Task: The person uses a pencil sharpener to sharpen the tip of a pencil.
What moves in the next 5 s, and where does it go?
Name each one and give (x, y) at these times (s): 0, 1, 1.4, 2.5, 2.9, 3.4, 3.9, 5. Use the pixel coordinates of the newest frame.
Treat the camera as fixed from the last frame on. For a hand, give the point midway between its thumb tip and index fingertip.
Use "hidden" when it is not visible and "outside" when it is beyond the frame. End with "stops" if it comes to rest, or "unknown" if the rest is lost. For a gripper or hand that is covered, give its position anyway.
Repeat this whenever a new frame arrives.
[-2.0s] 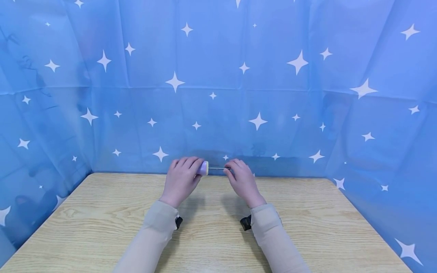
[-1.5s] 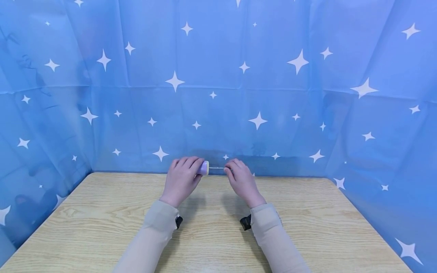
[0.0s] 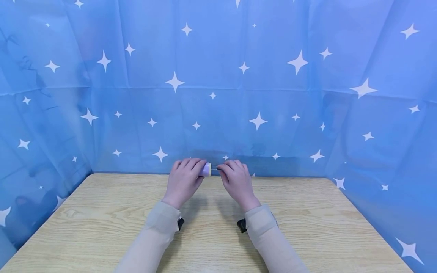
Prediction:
purple and yellow pencil sharpener: (206, 170) (206, 172) (207, 172) (196, 167) stops
dark green pencil: (223, 170) (220, 172) (221, 172) (221, 170) (225, 169) (236, 171) (245, 176) (257, 186)
left hand: (209, 169) (210, 171) (209, 171) (200, 166) stops
right hand: (224, 170) (223, 172) (223, 172) (228, 170) (232, 171) (241, 173) (250, 179) (262, 185)

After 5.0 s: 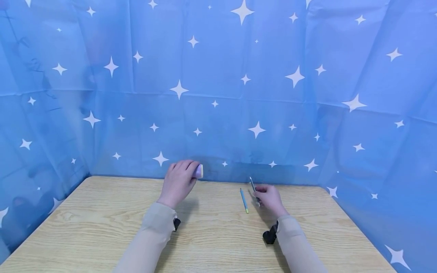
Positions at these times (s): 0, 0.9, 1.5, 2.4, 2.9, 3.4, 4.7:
light blue pencil with yellow end: (244, 200) (244, 200) (244, 200) (244, 200) (243, 200) (246, 198) (232, 172)
right hand: (260, 191) (261, 198) (261, 196) (247, 202) (248, 203) (252, 198) (238, 173)

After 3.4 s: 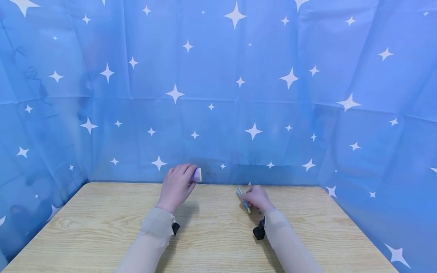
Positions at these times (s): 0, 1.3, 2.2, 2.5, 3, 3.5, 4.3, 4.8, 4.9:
light blue pencil with yellow end: (244, 199) (229, 174) (219, 177) (219, 177) (219, 177) (218, 178) (216, 175) stops
right hand: (250, 199) (236, 175) (226, 177) (224, 177) (222, 177) (220, 177) (225, 173) (231, 174) (231, 174)

